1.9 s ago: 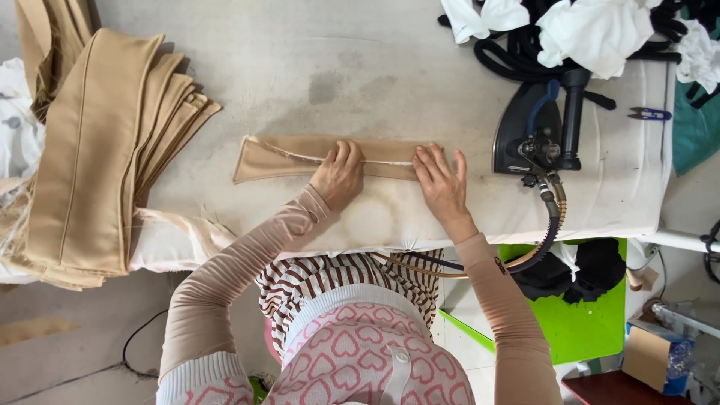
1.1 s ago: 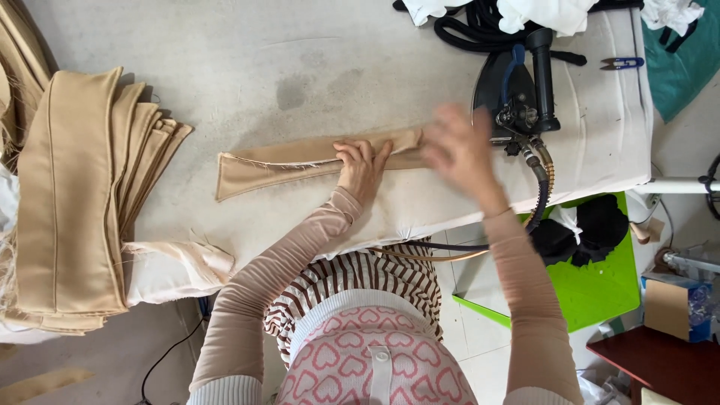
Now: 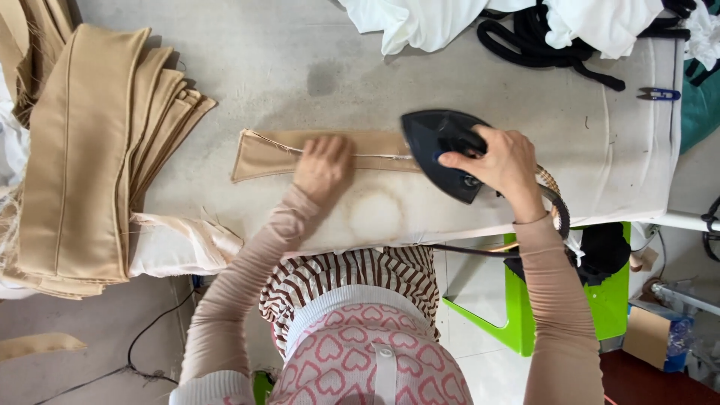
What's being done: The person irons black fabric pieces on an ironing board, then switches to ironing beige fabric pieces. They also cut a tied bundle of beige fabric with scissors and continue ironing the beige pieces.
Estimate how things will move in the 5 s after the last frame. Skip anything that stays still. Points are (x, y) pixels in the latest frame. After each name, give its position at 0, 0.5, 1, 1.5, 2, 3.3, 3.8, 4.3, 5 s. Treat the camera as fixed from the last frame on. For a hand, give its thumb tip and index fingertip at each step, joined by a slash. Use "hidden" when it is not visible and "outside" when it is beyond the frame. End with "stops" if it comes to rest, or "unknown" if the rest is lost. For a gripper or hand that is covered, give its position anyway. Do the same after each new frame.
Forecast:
black steam iron: (450, 152) (389, 148) (307, 145) (260, 142) (348, 149) (505, 112) stops
beige fabric piece: (338, 153) (270, 151) (224, 156) (258, 154) (258, 154) (274, 227) hidden hidden hidden
beige fabric piece: (81, 152) (81, 152) (81, 152) (81, 152) (81, 152) (81, 152) (81, 152) (81, 152) (92, 175)
left hand: (353, 161)/(352, 148) (251, 143)/(246, 148) (231, 157)/(236, 149) (135, 201)/(154, 203) (134, 195)/(155, 202) (244, 217)/(246, 209) unknown
right hand: (439, 156)/(475, 153) (380, 162)/(423, 148) (292, 170)/(336, 145) (240, 160)/(285, 129) (331, 156)/(374, 135) (363, 174)/(371, 151) (384, 154)/(394, 124) (382, 153)/(392, 128) (575, 62)/(582, 58)

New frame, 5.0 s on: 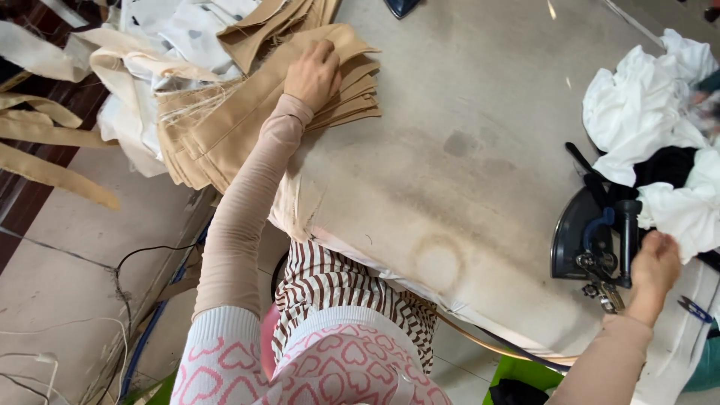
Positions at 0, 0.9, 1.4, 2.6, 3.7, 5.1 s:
black steam iron: (592, 239) (605, 248) (573, 223) (478, 177) (426, 200) (608, 256)
beige fabric piece: (270, 99) (485, 187) (476, 188) (492, 188) (492, 188) (481, 190)
left hand: (338, 70)/(332, 64) (421, 180)/(418, 164) (416, 170)/(417, 156) (379, 157)/(380, 143) (303, 141)/(306, 143) (423, 185)/(410, 166)
right hand: (659, 232)/(662, 234) (635, 234)/(625, 236) (578, 217)/(585, 229) (462, 179)/(490, 185) (416, 231)/(439, 213) (646, 232)/(650, 250)

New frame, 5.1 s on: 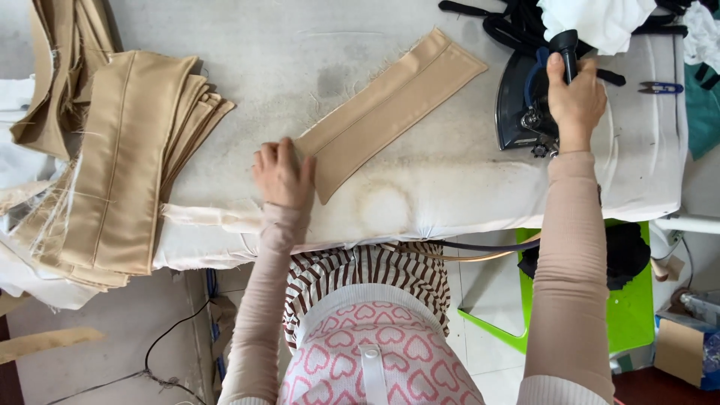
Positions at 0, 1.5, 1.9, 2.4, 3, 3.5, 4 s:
beige fabric piece: (385, 115) (349, 155) (331, 177) (344, 138) (345, 150) stops
left hand: (313, 155)/(291, 144) (290, 186)/(299, 184) (269, 197)/(291, 205) (252, 128)/(254, 112) (274, 150)/(267, 158) (296, 168)/(303, 139) (315, 163)/(328, 142)
right hand: (556, 56)/(572, 70) (413, 134)/(413, 130) (356, 163)/(334, 135) (400, 111)/(397, 100) (412, 126)/(414, 129) (414, 137)/(411, 137) (424, 147)/(413, 136)

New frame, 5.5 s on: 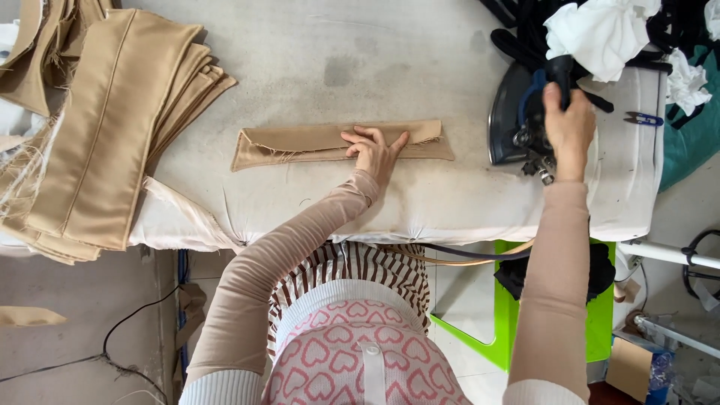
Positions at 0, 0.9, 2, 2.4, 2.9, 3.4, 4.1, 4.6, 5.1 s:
black steam iron: (526, 115) (387, 141) (258, 136) (382, 145) (505, 116) (501, 118) (503, 116) stops
beige fabric piece: (342, 143) (323, 133) (307, 142) (307, 142) (347, 148) (217, 112) outside stops
beige fabric piece: (110, 126) (110, 126) (110, 126) (110, 126) (110, 126) (110, 126) (102, 144) (289, 58) (371, 85)
left hand: (389, 147)/(409, 131) (275, 131)/(273, 132) (153, 204)/(169, 182) (191, 198)/(205, 181) (269, 137)/(258, 134) (42, 47)/(28, 26) (169, 94)/(155, 94) (328, 34)/(317, 25) (315, 112)/(286, 67)
right hand: (552, 85)/(561, 99) (376, 144)/(409, 138) (228, 141)/(272, 123) (368, 133)/(406, 142) (523, 77)/(539, 97) (520, 74)/(537, 97) (524, 77)/(539, 94) (523, 77)/(537, 94) (518, 78)/(526, 100)

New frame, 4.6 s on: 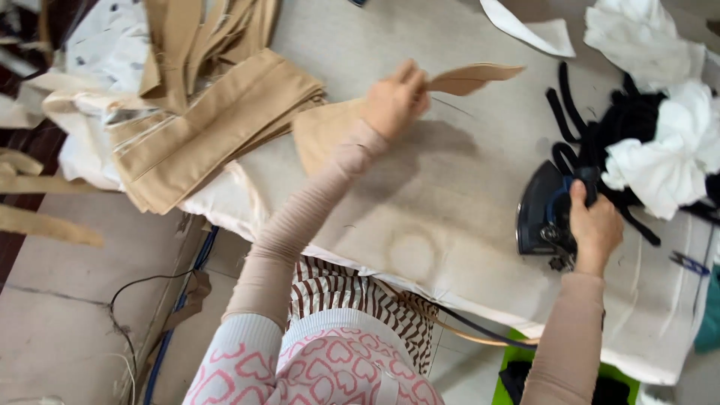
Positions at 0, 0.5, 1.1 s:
black steam iron: (551, 211) (554, 209) (469, 179)
beige fabric piece: (388, 107) (443, 149) (436, 150)
left hand: (424, 99)/(419, 90) (387, 155)/(378, 113) (377, 182)/(371, 152)
right hand: (580, 183)/(589, 204) (575, 184)/(577, 205) (463, 162)/(487, 177)

